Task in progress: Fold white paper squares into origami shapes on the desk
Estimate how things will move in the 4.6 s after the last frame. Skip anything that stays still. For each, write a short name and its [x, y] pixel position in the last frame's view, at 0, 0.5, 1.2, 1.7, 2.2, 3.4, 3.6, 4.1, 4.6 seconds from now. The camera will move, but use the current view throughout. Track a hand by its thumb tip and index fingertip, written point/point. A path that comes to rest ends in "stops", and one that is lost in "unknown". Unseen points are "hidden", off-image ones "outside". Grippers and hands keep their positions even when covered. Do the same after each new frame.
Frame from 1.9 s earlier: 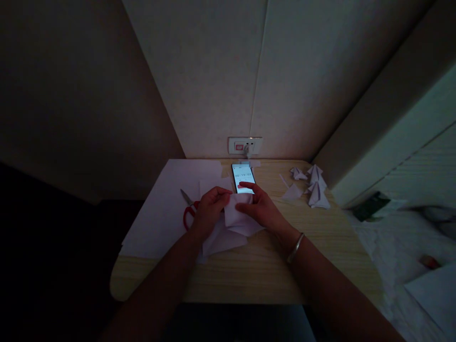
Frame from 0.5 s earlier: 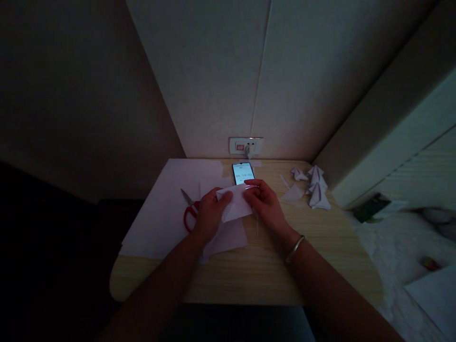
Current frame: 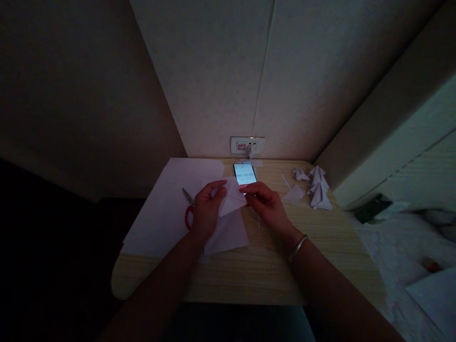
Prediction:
folded white origami paper: [232, 197] [232, 197] [231, 198] [231, 197] [237, 202] stops
left hand: [226, 188]/[224, 181] [231, 193]/[225, 179] [232, 193]/[228, 184] [232, 193]/[228, 185] [238, 199]/[232, 180] [242, 200]/[234, 190] [242, 200]/[235, 190] [241, 202]/[235, 191] [238, 199]/[231, 188]
right hand: [247, 196]/[241, 192] [246, 199]/[240, 195] [246, 206]/[240, 197] [245, 205]/[239, 197] [245, 195]/[247, 197] [247, 191]/[250, 194] [247, 191]/[251, 194] [247, 191]/[244, 189] [246, 192]/[243, 192]

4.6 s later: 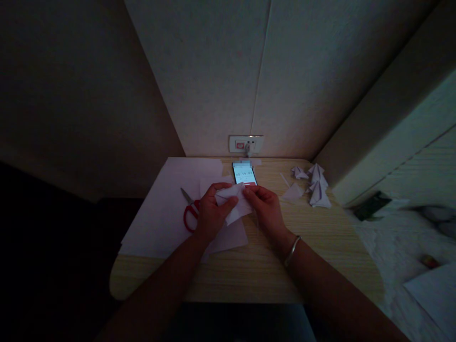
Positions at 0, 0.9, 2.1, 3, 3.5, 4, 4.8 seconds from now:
folded white origami paper: [236, 201] [236, 202] [237, 205] [232, 188] [226, 184] [229, 187] [231, 185]
left hand: [237, 198]/[230, 187] [237, 198]/[230, 188] [238, 201]/[233, 189] [227, 187]/[226, 185] [231, 189]/[229, 188] [232, 191]/[230, 190] [235, 191]/[235, 194]
right hand: [245, 191]/[242, 191] [244, 191]/[243, 196] [244, 192]/[246, 201] [248, 188]/[249, 191] [238, 196]/[241, 199] [243, 193]/[249, 185] [244, 193]/[251, 188]

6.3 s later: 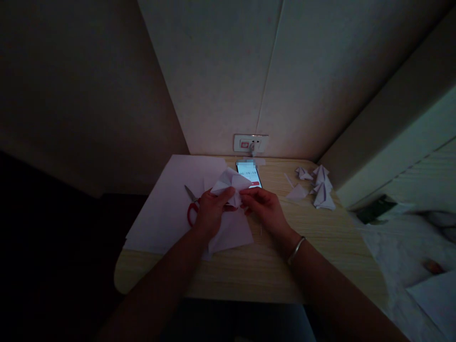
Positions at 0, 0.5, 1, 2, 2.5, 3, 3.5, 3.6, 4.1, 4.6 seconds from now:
folded white origami paper: [232, 185] [232, 185] [233, 185] [232, 183] [233, 182] [233, 183] [238, 188] [240, 187] [240, 190] [244, 187]
left hand: [235, 189]/[235, 190] [239, 191]/[238, 192] [238, 192]/[237, 192] [239, 189]/[236, 194] [238, 189]/[235, 194] [239, 190]/[236, 191] [242, 196]/[240, 190] [241, 196]/[239, 188] [237, 190]/[232, 186] [246, 198]/[244, 186]
right hand: [242, 197]/[241, 195] [241, 198]/[241, 195] [241, 198]/[250, 197] [232, 206]/[234, 211] [232, 207]/[234, 214] [236, 203]/[238, 212] [250, 189]/[250, 193] [251, 188]/[251, 193] [245, 193]/[243, 196] [251, 193]/[247, 186]

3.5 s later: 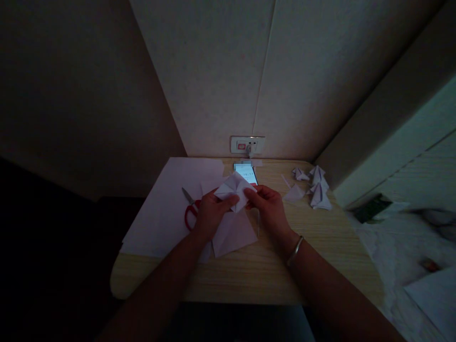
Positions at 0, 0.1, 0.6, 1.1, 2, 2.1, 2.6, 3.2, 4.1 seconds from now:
folded white origami paper: [235, 190] [237, 189] [237, 192] [241, 189] [240, 182] [239, 183] [241, 178] [243, 183] [247, 182]
left hand: [238, 198]/[237, 192] [238, 198]/[236, 189] [234, 192]/[229, 188] [243, 200]/[241, 187] [233, 195]/[234, 189] [237, 197]/[232, 192] [232, 192]/[226, 191] [234, 196]/[223, 199] [231, 200]/[228, 195]
right hand: [246, 191]/[246, 195] [248, 189]/[248, 195] [242, 195]/[240, 197] [248, 195]/[244, 188] [244, 194]/[246, 196] [245, 193]/[247, 197] [245, 196]/[247, 189] [248, 192]/[251, 198] [255, 189]/[260, 193]

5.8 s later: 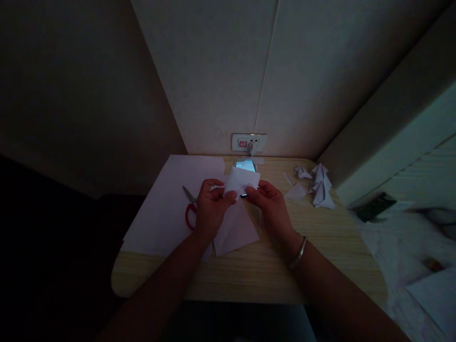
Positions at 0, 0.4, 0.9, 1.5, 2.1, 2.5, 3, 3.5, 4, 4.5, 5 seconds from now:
folded white origami paper: [242, 181] [240, 185] [240, 185] [239, 185] [236, 182] [240, 197] [237, 200] [233, 203] stops
left hand: [237, 193]/[222, 186] [241, 195]/[228, 185] [239, 194]/[229, 185] [239, 193]/[232, 188] [225, 184]/[221, 179] [232, 188]/[227, 181] [227, 185]/[228, 182] [225, 186]/[224, 183] [226, 187]/[223, 182] [230, 187]/[226, 183] [235, 191]/[228, 185]
right hand: [249, 189]/[250, 182] [242, 195]/[243, 189] [245, 194]/[242, 198] [248, 191]/[250, 190] [248, 190]/[257, 176] [250, 190]/[253, 190] [248, 200]/[246, 198] [246, 206]/[240, 205] [245, 207]/[239, 207] [243, 210]/[235, 211] [238, 201]/[239, 203]

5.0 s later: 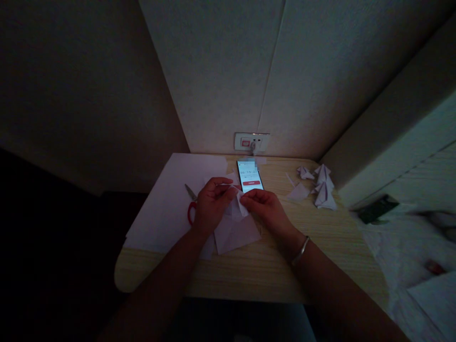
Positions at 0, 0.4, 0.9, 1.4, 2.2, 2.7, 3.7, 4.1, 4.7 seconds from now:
folded white origami paper: [237, 205] [239, 207] [241, 208] [241, 209] [241, 211] [242, 213] [242, 214] [238, 208] [239, 209]
left hand: [238, 190]/[231, 184] [237, 190]/[230, 190] [243, 193]/[234, 191] [242, 194]/[237, 193] [240, 195]/[236, 196] [243, 194]/[240, 190] [240, 193]/[240, 197] [231, 186]/[231, 191] [232, 188]/[231, 191]

